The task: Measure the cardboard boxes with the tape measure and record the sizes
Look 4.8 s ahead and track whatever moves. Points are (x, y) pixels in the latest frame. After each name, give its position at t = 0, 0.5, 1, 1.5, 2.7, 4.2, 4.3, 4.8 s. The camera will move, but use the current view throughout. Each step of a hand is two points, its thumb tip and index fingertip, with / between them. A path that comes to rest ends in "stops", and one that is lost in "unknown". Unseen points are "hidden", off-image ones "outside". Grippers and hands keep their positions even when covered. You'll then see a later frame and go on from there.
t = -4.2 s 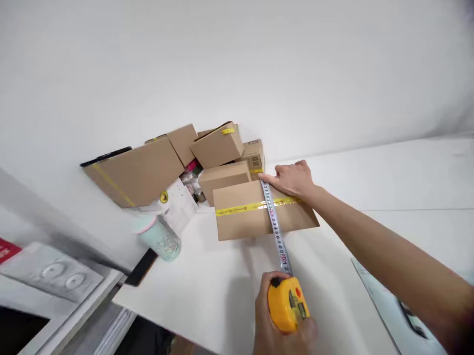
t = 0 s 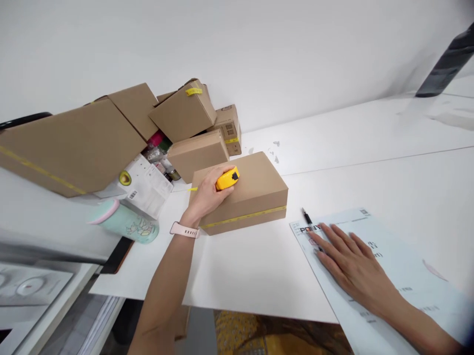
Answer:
black and clear pen: (309, 221) (309, 221) (320, 241) (333, 223) (325, 217) stops
light blue testing report booklet: (374, 281) (375, 287) (356, 261) stops
left hand: (232, 187)/(236, 170) (308, 270)/(308, 255) (323, 294)/(316, 257) (322, 293)/(316, 255) (322, 292)/(312, 253) stops
right hand: (322, 255)/(311, 232) (320, 247)/(314, 235) (317, 224)/(305, 218) (318, 213)/(311, 224) (299, 223)/(310, 233) (301, 224)/(313, 234) stops

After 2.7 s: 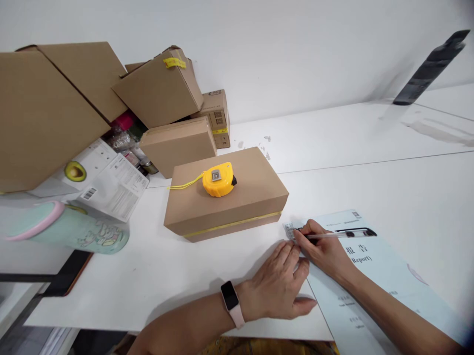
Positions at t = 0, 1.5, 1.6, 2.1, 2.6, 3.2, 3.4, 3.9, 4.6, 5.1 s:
right hand: (293, 230)/(304, 240) (296, 230)/(308, 241) (295, 230)/(308, 240) (296, 230)/(309, 240) (298, 230)/(311, 240) (298, 229)/(312, 240) (297, 229)/(312, 239) (299, 229)/(312, 239) (300, 227)/(313, 237) (301, 226)/(315, 237)

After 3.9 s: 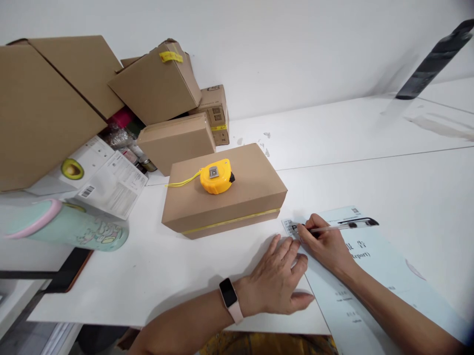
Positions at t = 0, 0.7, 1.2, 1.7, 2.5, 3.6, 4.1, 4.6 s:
yellow tape measure: (216, 177) (216, 177) (216, 177) (216, 177) (221, 178) (154, 190) (152, 188) (168, 214)
black and clear pen: (338, 226) (341, 224) (338, 223) (318, 238) (324, 248) stops
left hand: (315, 301)/(305, 260) (316, 300)/(306, 260) (316, 300)/(305, 260) (314, 296)/(307, 261) (238, 195)/(223, 178) (146, 182)/(154, 186) (147, 182)/(152, 183) unknown
right hand: (297, 225)/(311, 235) (299, 224)/(312, 234) (300, 223)/(314, 233) (327, 221)/(304, 207) (321, 211)/(310, 204) (269, 158)/(271, 171) (260, 164)/(270, 174) (261, 163)/(269, 175)

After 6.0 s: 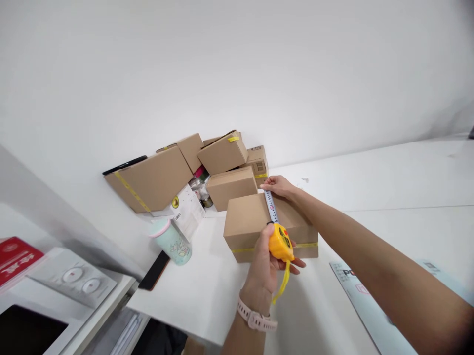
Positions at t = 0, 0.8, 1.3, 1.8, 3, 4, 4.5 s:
cardboard box with yellow tape stripe: (263, 223) (263, 223) (263, 223) (263, 223) (263, 223) (273, 214) (274, 210)
yellow tape measure: (281, 243) (291, 250) (295, 260) (297, 265) (226, 257) (269, 284) (273, 284)
left hand: (274, 225)/(287, 233) (278, 225)/(295, 238) (289, 238)/(295, 244) (291, 243)/(297, 246) (224, 250)/(222, 243) (273, 275)/(270, 261) (273, 267)/(274, 260)
right hand: (259, 187)/(267, 187) (263, 190)/(269, 192) (263, 191)/(270, 193) (263, 191)/(270, 193) (317, 195)/(307, 197) (294, 182)/(298, 189) (292, 179)/(298, 187)

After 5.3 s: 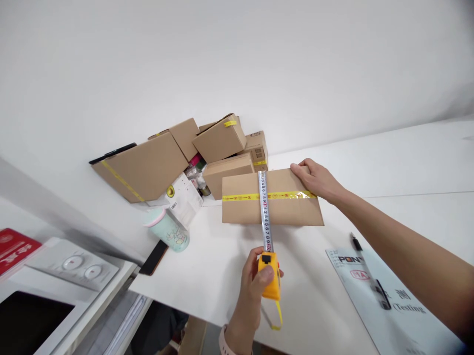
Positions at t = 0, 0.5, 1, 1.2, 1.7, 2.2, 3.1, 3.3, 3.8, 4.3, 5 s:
cardboard box with yellow tape stripe: (272, 198) (272, 198) (269, 220) (265, 216) stops
yellow tape measure: (270, 275) (270, 274) (276, 319) (290, 343) outside (282, 272) (254, 201) stops
black and clear pen: (370, 272) (370, 272) (370, 272) (370, 272) (370, 272) (370, 272) (414, 246) (430, 253) (384, 246) (384, 240) (372, 237)
left hand: (271, 264)/(271, 253) (274, 266)/(271, 253) (276, 335)/(282, 287) outside/(296, 315) outside/(297, 329) (298, 293)/(279, 242) outside/(364, 299) outside/(361, 292) (383, 343)/(358, 280) (387, 345)/(359, 279) (386, 347)/(359, 277)
right hand: (291, 164)/(297, 173) (291, 164)/(297, 173) (302, 202)/(299, 198) (305, 224)/(299, 218) (355, 228)/(342, 239) (359, 252)/(353, 252) (383, 235)/(382, 234) (387, 230)/(378, 243) (336, 237)/(347, 244) (343, 239)/(351, 245) (339, 244)/(353, 256)

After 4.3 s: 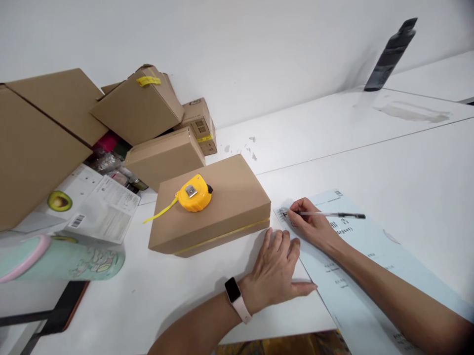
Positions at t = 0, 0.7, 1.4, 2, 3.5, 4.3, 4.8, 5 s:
black and clear pen: (326, 214) (316, 212) (314, 214) (315, 213) (317, 211) stops
right hand: (287, 211)/(293, 214) (285, 216)/(295, 223) (285, 217)/(295, 224) (286, 215)/(296, 222) stops

